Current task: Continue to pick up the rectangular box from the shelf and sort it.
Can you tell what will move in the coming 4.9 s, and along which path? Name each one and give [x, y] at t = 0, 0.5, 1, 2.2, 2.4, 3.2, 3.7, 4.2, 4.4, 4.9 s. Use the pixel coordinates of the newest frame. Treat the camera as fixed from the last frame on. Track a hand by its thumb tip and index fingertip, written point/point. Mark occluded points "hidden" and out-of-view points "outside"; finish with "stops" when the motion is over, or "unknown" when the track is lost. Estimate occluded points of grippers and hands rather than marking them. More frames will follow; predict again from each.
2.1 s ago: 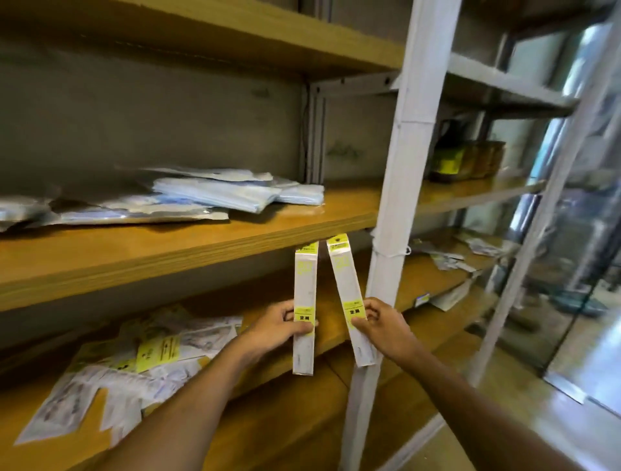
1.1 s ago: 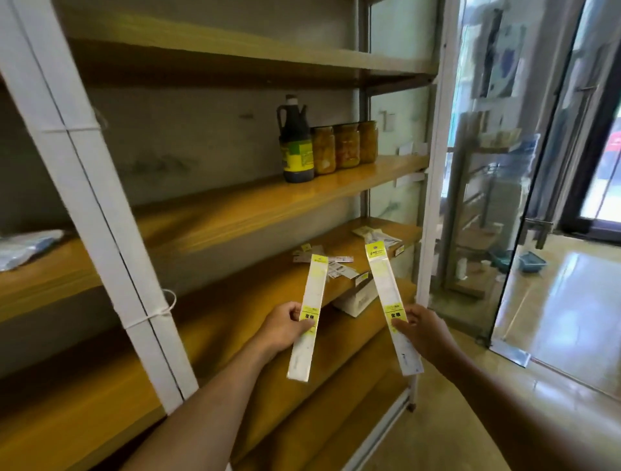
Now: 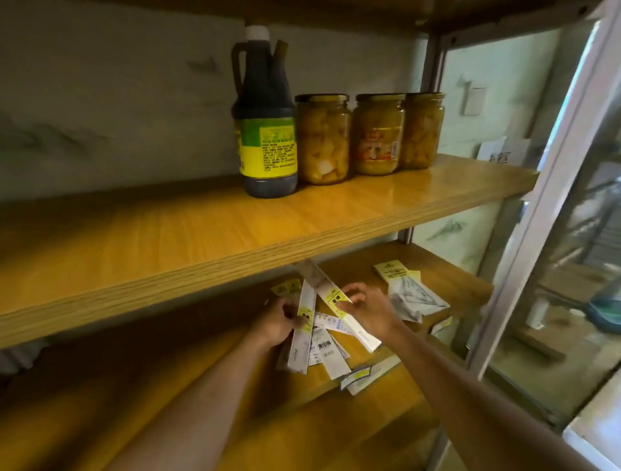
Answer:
yellow-label packaged ruler: [339, 305] [329, 317] [334, 320] stops
left hand: [306, 321]/[300, 304] [255, 338]/[257, 327] outside unknown
right hand: [336, 304]/[339, 299] [315, 314]/[309, 297] outside unknown

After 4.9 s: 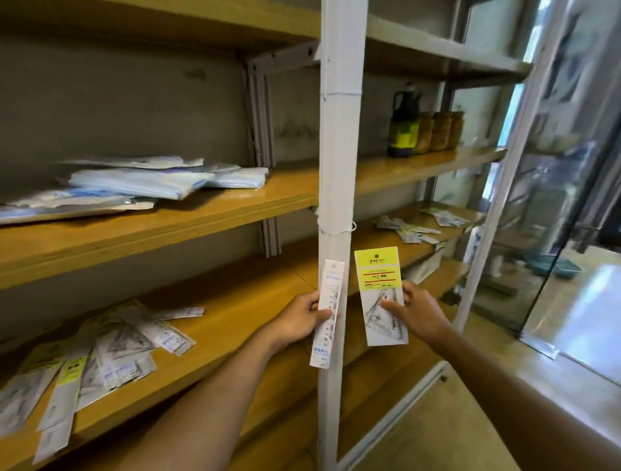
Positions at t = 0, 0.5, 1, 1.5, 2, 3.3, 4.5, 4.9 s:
white packaged ruler with blue print: [327, 314] [424, 274] [450, 249] [426, 222] [418, 221] [438, 220] hidden hidden
yellow-topped set square packet: [381, 296] [472, 269] [491, 261] [467, 222] [451, 207] hidden hidden hidden
left hand: [334, 309]/[337, 294] [422, 268]/[420, 262] [446, 244]/[440, 242] [420, 221]/[416, 219] [407, 222]/[398, 219] [395, 328]/[385, 323] [145, 436]/[130, 420] [90, 405]/[77, 397]
right hand: [381, 300]/[383, 290] [470, 271]/[468, 266] [489, 262]/[487, 262] [466, 222]/[466, 222] [449, 205]/[447, 202] [409, 282]/[393, 282] [209, 347]/[186, 340] [161, 334]/[154, 331]

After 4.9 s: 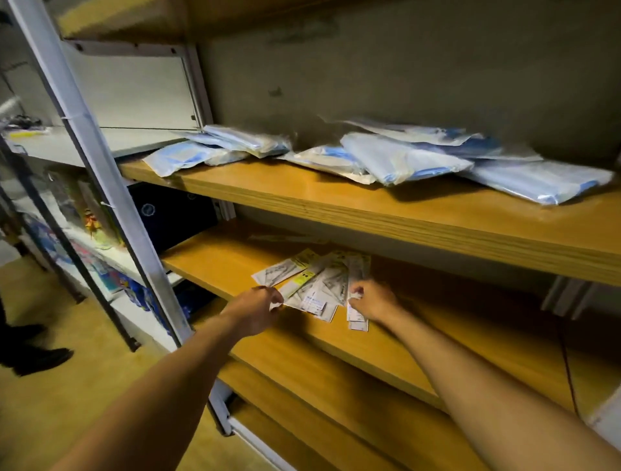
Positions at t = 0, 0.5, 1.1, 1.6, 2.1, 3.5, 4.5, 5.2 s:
yellow-label packaged ruler: [299, 282] [298, 276] [305, 262] [363, 277] [475, 343] outside outside outside
white packaged ruler with blue print: [356, 289] [359, 294] [364, 302] [426, 298] [512, 379] hidden outside outside
left hand: [280, 307]/[283, 296] [289, 281]/[285, 283] [295, 271]/[301, 259] [364, 287]/[373, 285] [464, 372]/[482, 368] outside outside outside
right hand: [348, 298]/[348, 291] [342, 294]/[366, 282] [354, 297]/[370, 285] [422, 293]/[436, 293] [498, 379]/[516, 362] unknown

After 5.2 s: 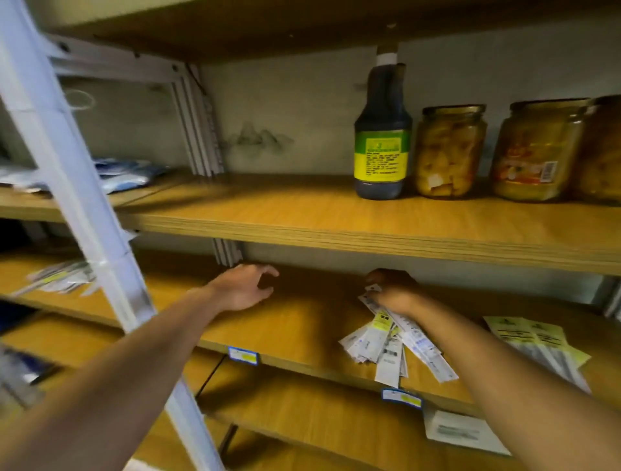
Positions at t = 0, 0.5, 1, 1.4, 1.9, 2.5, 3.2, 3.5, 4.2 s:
yellow-topped set square packet: [58, 267] [58, 267] [58, 267] [58, 267] [58, 267] [62, 265] [55, 258] [37, 254] [64, 261]
yellow-topped set square packet: hidden hidden hidden hidden [101, 268] [101, 268] [98, 270] [92, 277] [68, 273]
left hand: [275, 285]/[279, 273] [82, 350]/[97, 340] outside outside [5, 302]/[20, 292] [42, 269]/[49, 267] [35, 270]/[44, 266] [23, 259]/[25, 256] [48, 271]/[54, 267]
right hand: [364, 291]/[365, 278] [189, 324]/[187, 303] [20, 360]/[25, 338] [35, 319]/[42, 300] [78, 289]/[85, 277] [91, 268]/[112, 271] [81, 276]/[114, 264] [74, 283]/[110, 273] [59, 282]/[76, 277]

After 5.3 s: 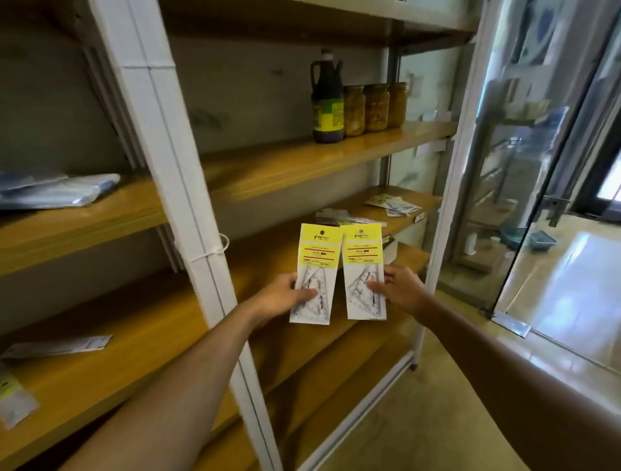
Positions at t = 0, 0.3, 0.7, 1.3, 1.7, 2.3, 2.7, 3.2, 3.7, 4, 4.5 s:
yellow-topped set square packet: [316, 274] [354, 247] [377, 215] [381, 201] [391, 198] [391, 208] hidden hidden hidden hidden hidden
yellow-topped set square packet: [364, 272] [394, 252] [407, 220] [407, 192] [411, 189] [396, 204] stops
left hand: [317, 291]/[317, 284] [355, 257]/[356, 250] [378, 223]/[380, 216] [384, 203]/[380, 201] [393, 198]/[387, 196] [362, 214]/[354, 209] [335, 257]/[323, 252] [279, 378]/[251, 368] outside outside outside
right hand: [368, 283]/[367, 276] [396, 261]/[396, 256] [410, 228]/[407, 228] [412, 195]/[410, 195] [414, 188]/[412, 188] [395, 196]/[390, 193] [347, 222]/[333, 218] [311, 299]/[285, 296] [189, 394]/[153, 386] [127, 405]/[101, 399] [41, 360]/[36, 359]

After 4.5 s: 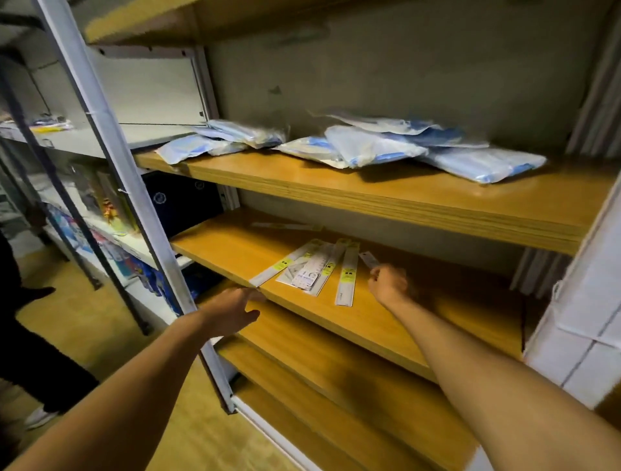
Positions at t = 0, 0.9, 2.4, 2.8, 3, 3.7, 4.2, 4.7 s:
yellow-label packaged ruler: [281, 264] [280, 263] [339, 298] outside outside hidden outside outside
white packaged ruler with blue print: [378, 270] [388, 299] [416, 383] outside outside hidden hidden outside
left hand: [258, 311]/[266, 296] [274, 266]/[276, 263] [338, 309]/[357, 300] outside outside outside outside outside
right hand: [371, 278]/[370, 274] [380, 297]/[392, 294] [405, 377]/[425, 376] outside outside unknown

